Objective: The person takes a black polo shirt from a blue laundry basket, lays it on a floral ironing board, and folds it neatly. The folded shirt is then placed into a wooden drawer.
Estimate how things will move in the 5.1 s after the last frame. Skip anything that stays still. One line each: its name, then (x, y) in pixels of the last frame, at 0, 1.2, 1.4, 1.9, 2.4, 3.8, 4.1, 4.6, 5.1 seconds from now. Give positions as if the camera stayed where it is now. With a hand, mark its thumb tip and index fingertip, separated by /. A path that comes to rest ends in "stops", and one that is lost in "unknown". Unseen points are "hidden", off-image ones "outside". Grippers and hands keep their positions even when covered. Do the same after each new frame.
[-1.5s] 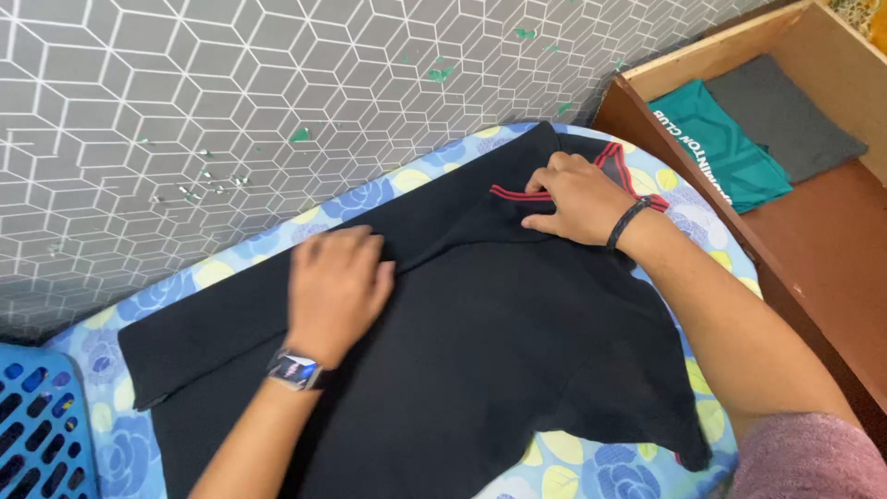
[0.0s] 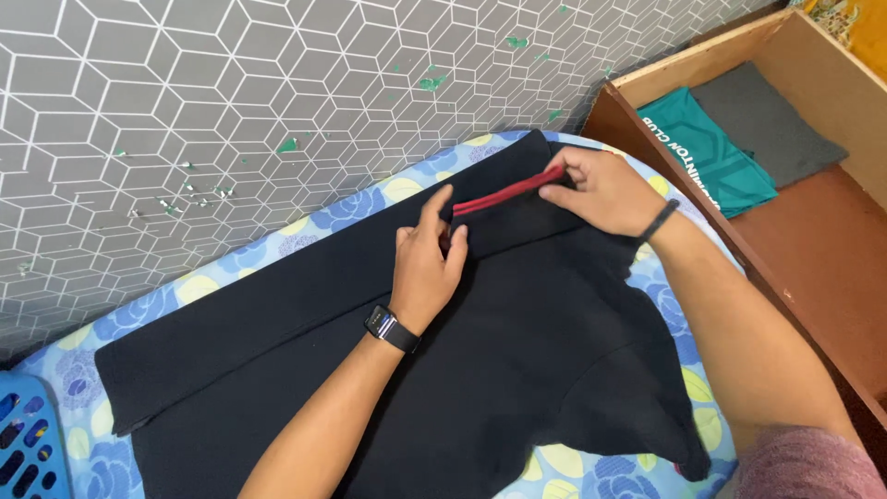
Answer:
black polo shirt with red trim: (430, 340) (417, 354) (414, 362) (420, 333) (386, 349) (367, 297) stops
left hand: (462, 235)/(448, 188) (351, 330)/(331, 280) (196, 358)/(179, 324) (122, 333)/(105, 346) (167, 359)/(101, 344) (160, 389)/(166, 381) (159, 381)/(160, 380) (145, 372)/(145, 359) (162, 360)/(137, 341)
right hand: (547, 198)/(545, 184) (499, 243)/(486, 193) (510, 231)/(493, 191) (548, 132)/(573, 118) (542, 184)/(571, 157) (539, 189)/(524, 186) (544, 176)/(535, 178) (538, 165)/(526, 165) (524, 179)/(518, 171)

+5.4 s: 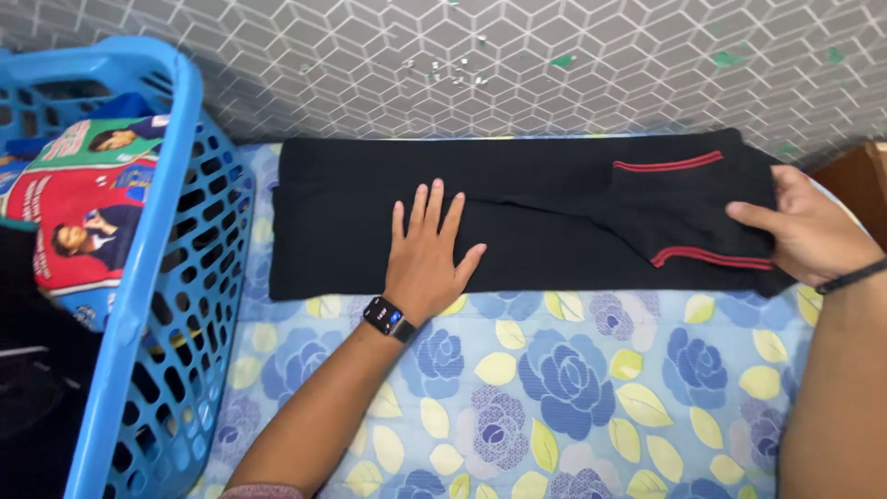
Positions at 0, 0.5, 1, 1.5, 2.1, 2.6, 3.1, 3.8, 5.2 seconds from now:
left hand: (481, 245)/(458, 191) (491, 248)/(476, 191) (508, 220)/(508, 191) (353, 216)/(323, 179) (277, 231)/(254, 230) (260, 251)/(243, 233) (268, 255)/(257, 234) (266, 271)/(261, 244) (519, 295)/(547, 263)
right hand: (732, 204)/(741, 177) (764, 183)/(795, 139) (726, 255)/(737, 256) (752, 268)/(752, 253) (766, 275)/(780, 277) (761, 279)/(774, 282) (773, 279)/(783, 272) (788, 267)/(803, 258) (610, 295)/(622, 239)

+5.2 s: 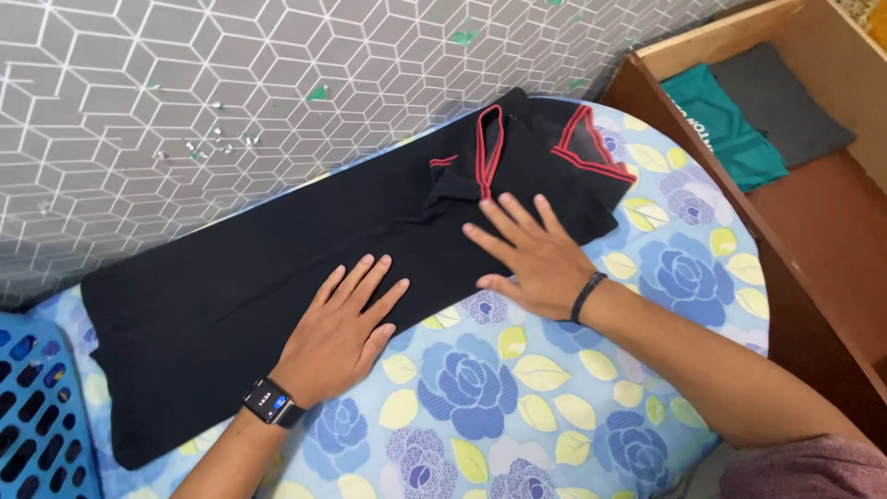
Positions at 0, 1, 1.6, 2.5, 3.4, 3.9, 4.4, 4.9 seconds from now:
black polo shirt with red trim: (360, 256) (349, 262) (358, 267) (357, 269) (371, 262) (370, 260) (370, 264) (388, 256)
left hand: (394, 326)/(409, 281) (436, 172)/(427, 163) (476, 202)/(460, 161) (474, 201)/(461, 162) (301, 273)/(290, 270) (272, 283)/(258, 281) (148, 284)/(138, 290) (160, 272)/(146, 280)
right hand: (481, 279)/(467, 224) (513, 152)/(505, 120) (501, 139)/(505, 112) (474, 111)/(469, 102) (386, 232)/(402, 220) (389, 222)/(400, 187) (472, 122)/(477, 100) (477, 113)/(490, 107)

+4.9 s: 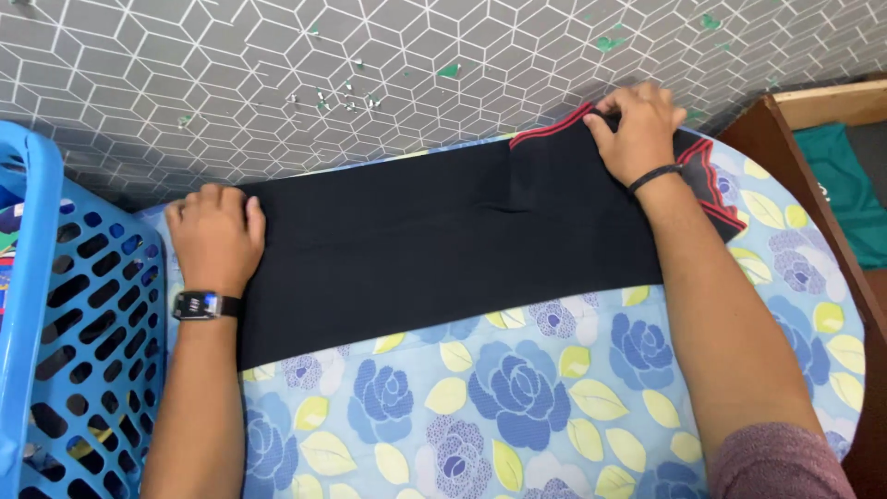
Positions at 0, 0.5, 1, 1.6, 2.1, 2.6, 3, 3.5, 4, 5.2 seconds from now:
black polo shirt with red trim: (464, 238) (444, 242) (451, 249) (443, 244) (441, 244) (440, 249) (439, 247) (436, 246) (435, 246) (442, 247)
left hand: (256, 201)/(243, 205) (556, 208)/(562, 153) (571, 236)/(561, 234) (579, 255)/(552, 244) (496, 231)/(513, 207) (492, 208)/(505, 210) (543, 223)/(549, 181) (549, 240)/(547, 183) (584, 275)/(604, 229) (484, 262)/(485, 203)
right hand: (586, 117)/(602, 113) (644, 190)/(623, 182) (647, 200)/(638, 197) (636, 204)/(639, 171) (603, 188)/(609, 175) (534, 247)/(529, 189) (569, 210)/(557, 166) (585, 196)/(592, 147) (686, 144)/(720, 141) (552, 209)/(550, 153)

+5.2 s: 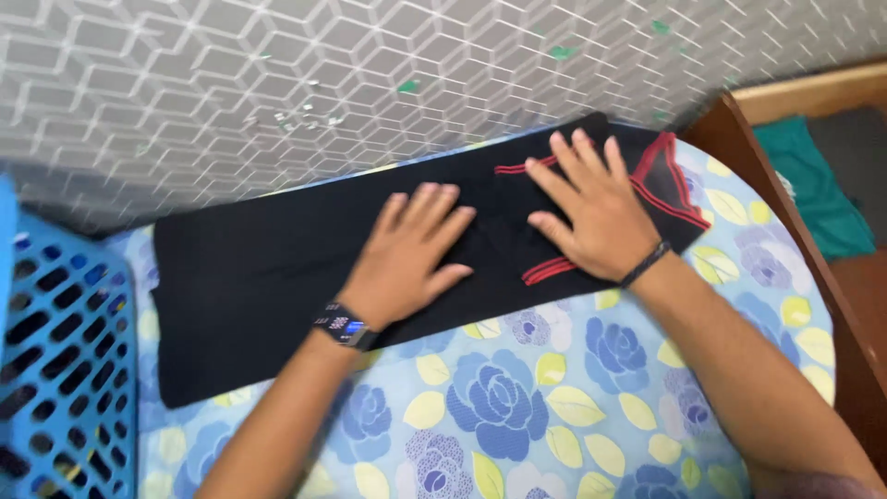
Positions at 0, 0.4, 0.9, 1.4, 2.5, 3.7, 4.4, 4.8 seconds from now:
black polo shirt with red trim: (423, 256) (437, 244) (431, 244) (429, 244) (534, 220) (539, 221) (463, 256) (471, 255)
left hand: (465, 271)/(465, 211) (229, 254)/(194, 227) (178, 289)/(186, 282) (203, 268)/(175, 261) (390, 260)/(386, 254) (433, 213)/(404, 182) (327, 210)/(324, 219) (342, 204)/(331, 212)
right hand: (532, 216)/(528, 160) (500, 244)/(487, 189) (498, 240)/(488, 186) (331, 247)/(329, 221) (590, 165)/(602, 148) (610, 187)/(608, 147) (514, 169)/(541, 169) (536, 168)/(560, 164)

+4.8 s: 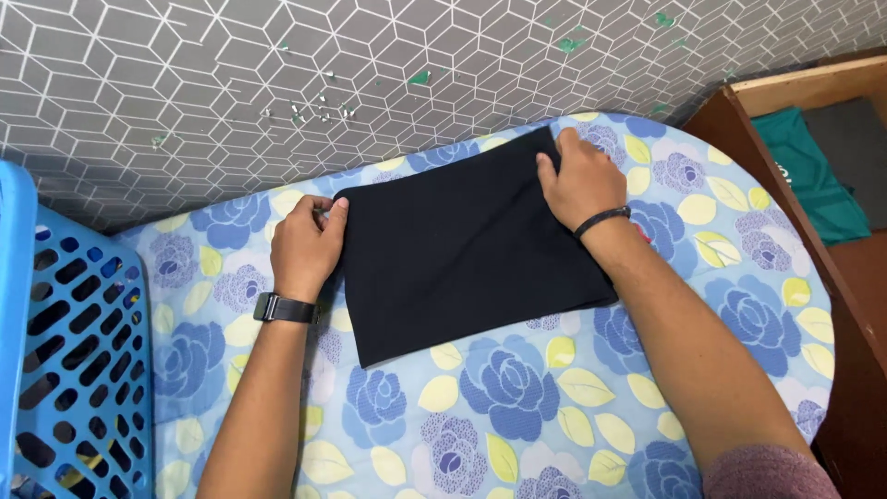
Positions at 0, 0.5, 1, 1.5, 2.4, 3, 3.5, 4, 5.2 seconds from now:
left hand: (344, 202)/(332, 210) (345, 209)/(315, 197) (341, 209)/(323, 204) (344, 202)/(331, 210) (343, 181)/(327, 190) (352, 215)/(324, 191) (364, 226)/(331, 196) (485, 285)/(483, 246) (561, 217)/(571, 219)
right hand: (537, 161)/(560, 156) (568, 239)/(618, 259) (612, 287)/(629, 276) (523, 159)/(549, 137) (455, 243)/(446, 192) (452, 249)/(458, 187) (496, 205)/(503, 170) (594, 219)/(613, 211) (619, 245)/(596, 170)

